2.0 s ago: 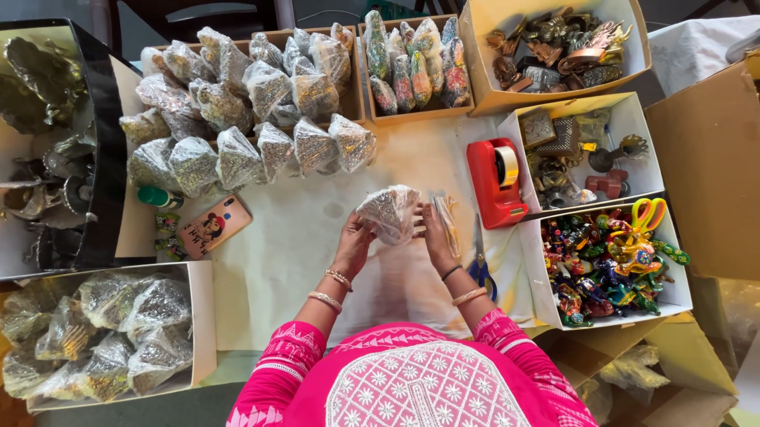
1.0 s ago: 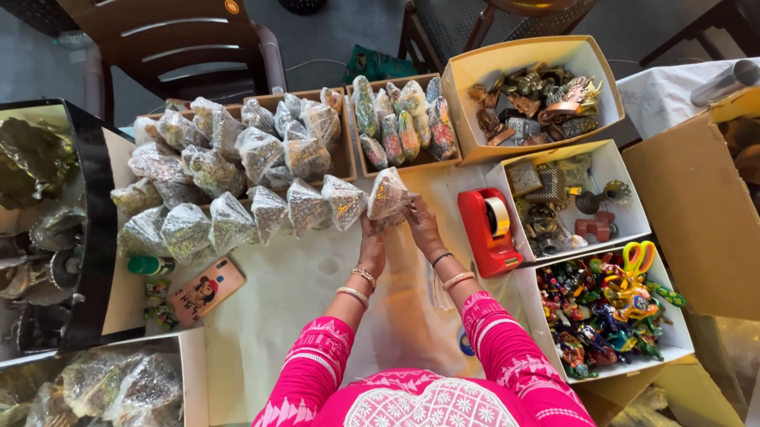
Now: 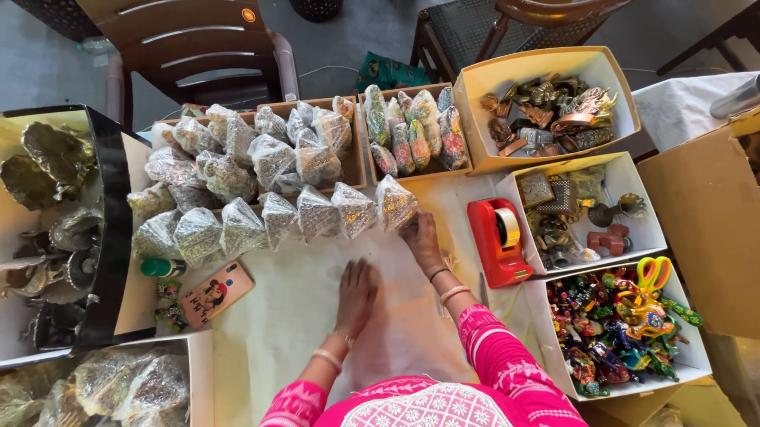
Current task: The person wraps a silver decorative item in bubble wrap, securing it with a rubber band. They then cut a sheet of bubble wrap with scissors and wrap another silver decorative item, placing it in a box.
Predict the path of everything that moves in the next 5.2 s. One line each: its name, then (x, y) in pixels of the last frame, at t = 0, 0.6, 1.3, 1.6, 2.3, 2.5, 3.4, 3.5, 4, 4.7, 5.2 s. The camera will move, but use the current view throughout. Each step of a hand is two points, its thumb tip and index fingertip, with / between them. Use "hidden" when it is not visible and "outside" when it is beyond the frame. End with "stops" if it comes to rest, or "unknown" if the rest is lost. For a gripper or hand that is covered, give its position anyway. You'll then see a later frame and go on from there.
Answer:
silver peacock figurine: hidden hidden hidden hidden hidden hidden (67, 152) (61, 152) (50, 157) (37, 165) outside
left hand: (374, 288)/(368, 264) (369, 320)/(364, 295) (372, 364)/(369, 331) (332, 416)/(332, 385) (72, 291)/(72, 286) (55, 241)/(33, 237) (87, 163)/(64, 156) (81, 168)/(59, 158) (60, 170)/(52, 173) (21, 188)/(18, 186) outside
right hand: (401, 231)/(411, 212) (404, 227)/(422, 207) (421, 301)/(441, 269) (432, 299)/(452, 271) (424, 311)/(430, 288) stops

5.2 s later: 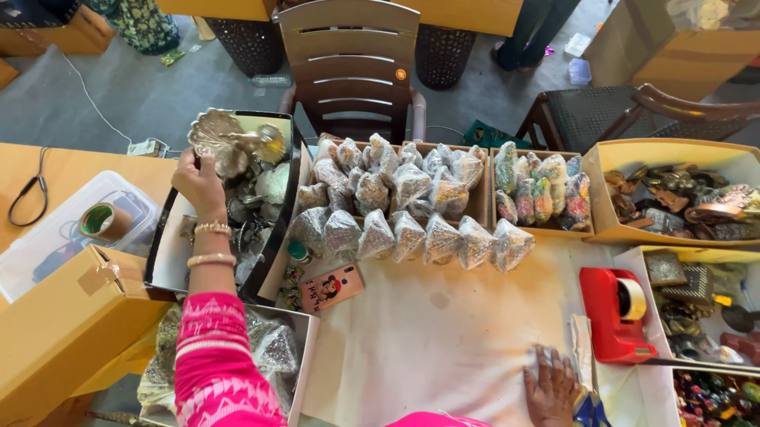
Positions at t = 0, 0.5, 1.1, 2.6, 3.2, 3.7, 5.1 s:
silver peacock figurine: (232, 142) (403, 308) (496, 361) (487, 350) (491, 349) (497, 335) (502, 341)
small white and orange cloth: (582, 346) (582, 346) (591, 367) (538, 344) (543, 345) (498, 344) (527, 376)
left hand: (205, 150)/(206, 155) (379, 285)/(376, 299) (474, 328)/(482, 330) (458, 321)/(467, 325) (459, 329)/(470, 306) (464, 326)/(476, 304) (468, 319)/(488, 316)
right hand: (526, 370)/(540, 347) (543, 385)/(561, 362) (588, 380)/(591, 381) (511, 359)/(524, 336) (554, 374)/(551, 363) (494, 376)/(485, 342) (527, 388)/(526, 374)

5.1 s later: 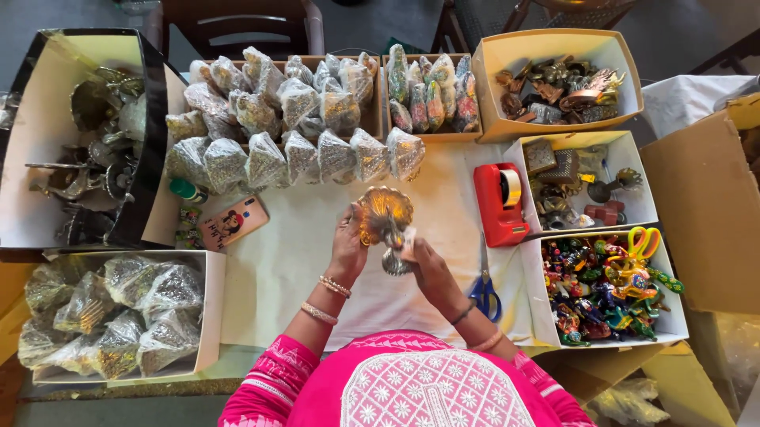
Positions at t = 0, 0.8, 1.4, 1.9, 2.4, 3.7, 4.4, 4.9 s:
silver peacock figurine: (387, 223) (388, 239) (397, 220) (400, 214) (378, 206) (395, 221) (387, 223) (377, 209)
small white and orange cloth: (408, 246) (411, 252) (415, 225) (373, 236) (414, 229) (460, 241) stops
left hand: (354, 207)/(374, 203) (363, 207)/(377, 206) (391, 219)/(386, 218) (380, 224)/(394, 213) (362, 212)/(371, 209) (376, 223)/(379, 214) (379, 219)/(377, 211) (357, 211)/(376, 214)
right hand: (411, 257)/(409, 245) (415, 252)/(413, 227) (415, 230)/(417, 215) (381, 255)/(377, 215) (418, 235)/(419, 224) (406, 235)/(410, 224) (403, 223)/(399, 228) (393, 239)/(401, 230)

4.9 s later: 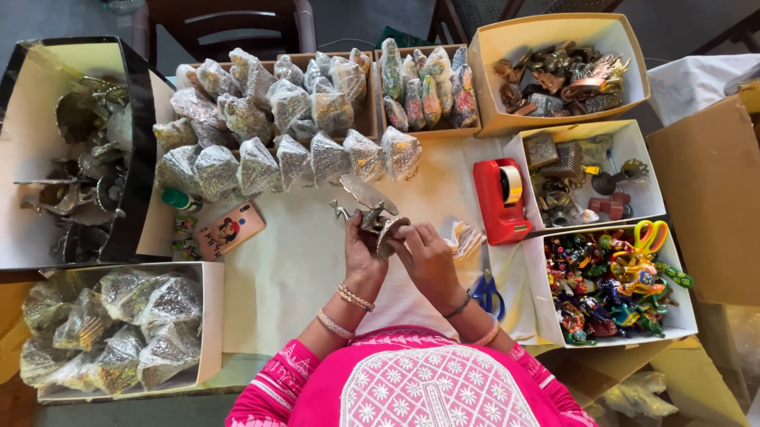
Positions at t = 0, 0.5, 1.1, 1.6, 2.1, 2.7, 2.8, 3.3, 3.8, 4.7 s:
bubble wrap sheet: hidden hidden hidden hidden hidden hidden (556, 393) (599, 395) (660, 425) (564, 350)
left hand: (355, 213)/(375, 216) (360, 218)/(372, 214) (370, 219)/(368, 210) (375, 223)/(366, 216) (379, 238)/(357, 221) (348, 280)/(344, 253) (350, 280)/(345, 251) (349, 279)/(357, 262) (453, 309)/(464, 306) (504, 334)/(510, 329)
right hand: (391, 243)/(399, 234) (409, 239)/(408, 234) (396, 239)/(390, 232) (437, 278)/(437, 273) (453, 307)/(453, 301) (570, 401)/(573, 401) (546, 414)/(557, 419) outside outside (574, 378)/(582, 368)

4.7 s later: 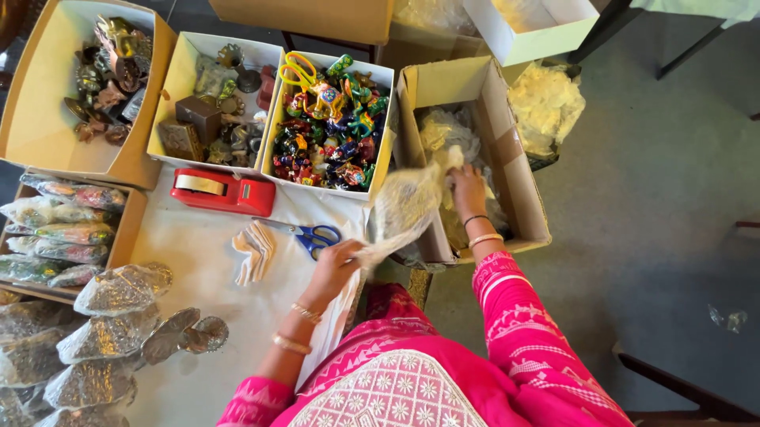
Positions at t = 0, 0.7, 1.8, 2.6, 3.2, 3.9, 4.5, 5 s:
bubble wrap sheet: (404, 208) (291, 267) (255, 310) (257, 315) (267, 309) (241, 338) (223, 346) (212, 376)
left hand: (363, 260)/(363, 250) (237, 283)/(237, 275) (275, 355)/(244, 355) (253, 329)/(213, 317) (238, 307)/(231, 312) (223, 340)/(212, 341) (198, 347)/(183, 372) (178, 372)/(152, 397)
right hand: (454, 186)/(448, 175) (353, 241)/(357, 204) (289, 270)/(294, 245) (267, 286)/(257, 281) (270, 269)/(271, 264) (239, 301)/(240, 299) (210, 284)/(221, 280) (222, 314)/(211, 315)

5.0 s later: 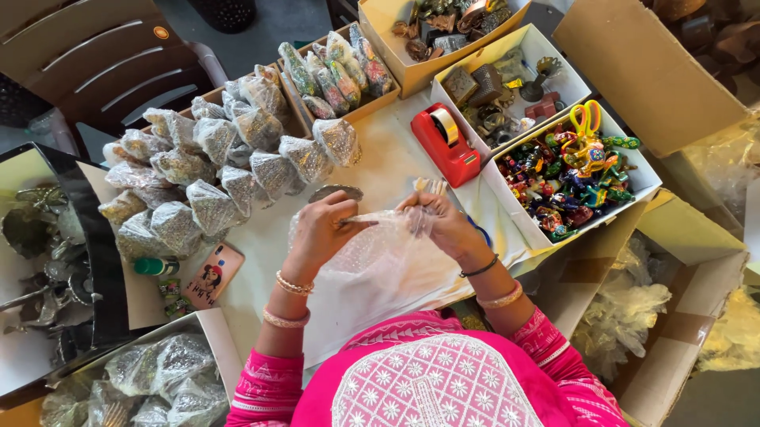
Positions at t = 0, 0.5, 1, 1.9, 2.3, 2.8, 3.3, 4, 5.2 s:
silver peacock figurine: (336, 193) (336, 193) (336, 193) (336, 193) (336, 193) (336, 193) (322, 192) (261, 226) (247, 214)
bubble wrap sheet: (374, 247) (351, 245) (327, 251) (386, 270) (390, 248) (372, 220) (405, 222) (405, 230) (344, 191)
left hand: (375, 222)/(345, 221) (336, 227)/(319, 229) (344, 217)/(333, 212) (391, 271)/(399, 263) (383, 247)/(394, 234) (311, 185)/(306, 181) (343, 201)/(325, 198) (275, 236)/(267, 234) (314, 121)/(309, 119)
right hand: (410, 216)/(399, 210) (530, 195)/(534, 190) (593, 322)/(600, 317) (632, 305)/(637, 307) (432, 261)/(438, 223) (435, 189)/(431, 193) (449, 174)/(444, 180) (411, 191)/(402, 192) (408, 229)/(396, 232)

